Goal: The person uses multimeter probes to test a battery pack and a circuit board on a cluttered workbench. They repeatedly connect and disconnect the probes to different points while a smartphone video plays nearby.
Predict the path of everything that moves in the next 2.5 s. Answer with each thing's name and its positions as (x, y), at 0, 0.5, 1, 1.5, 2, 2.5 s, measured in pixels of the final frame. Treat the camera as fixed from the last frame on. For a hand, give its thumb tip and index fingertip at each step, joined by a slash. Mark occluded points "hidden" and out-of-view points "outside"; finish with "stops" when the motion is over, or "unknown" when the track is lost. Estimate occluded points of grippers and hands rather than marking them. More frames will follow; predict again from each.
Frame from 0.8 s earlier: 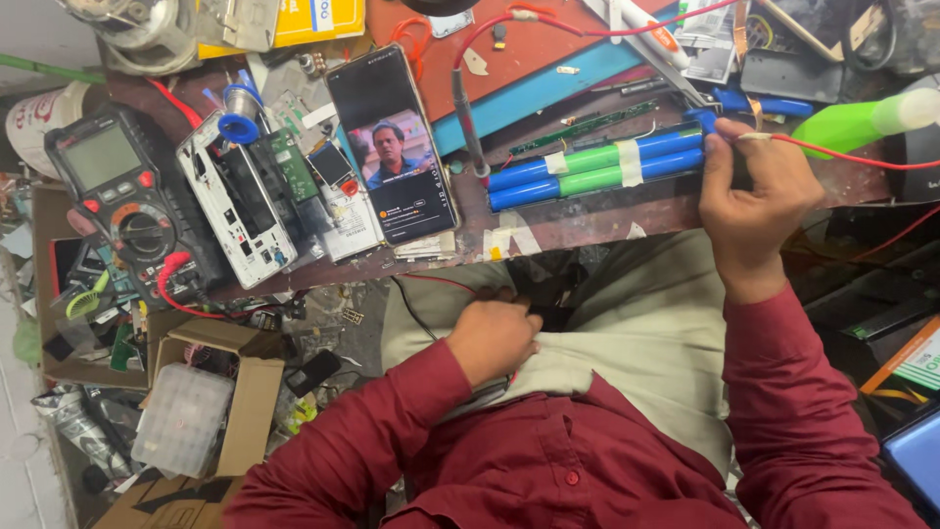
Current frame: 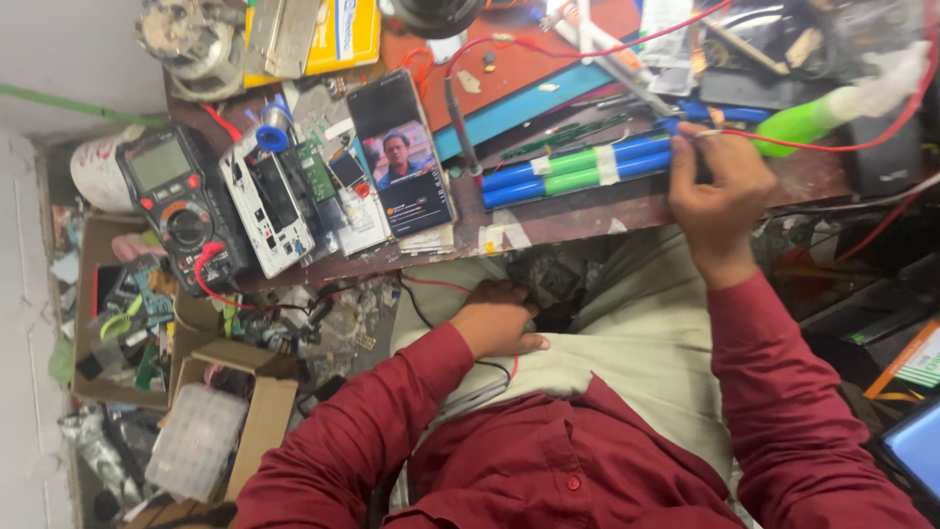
red test lead with probe tip: (714, 132) (731, 145) (758, 195) (749, 176) (742, 169) (768, 284)
left hand: (550, 349)/(535, 315) (573, 350)/(548, 325) (584, 368)/(560, 348) (588, 364)/(565, 346) (580, 353)/(557, 337) (585, 414)/(564, 376)
right hand: (684, 138)/(684, 130) (680, 137)/(691, 119) (699, 184)/(709, 145) (691, 171)/(712, 127) (688, 167)/(722, 126) (742, 290)/(772, 245)

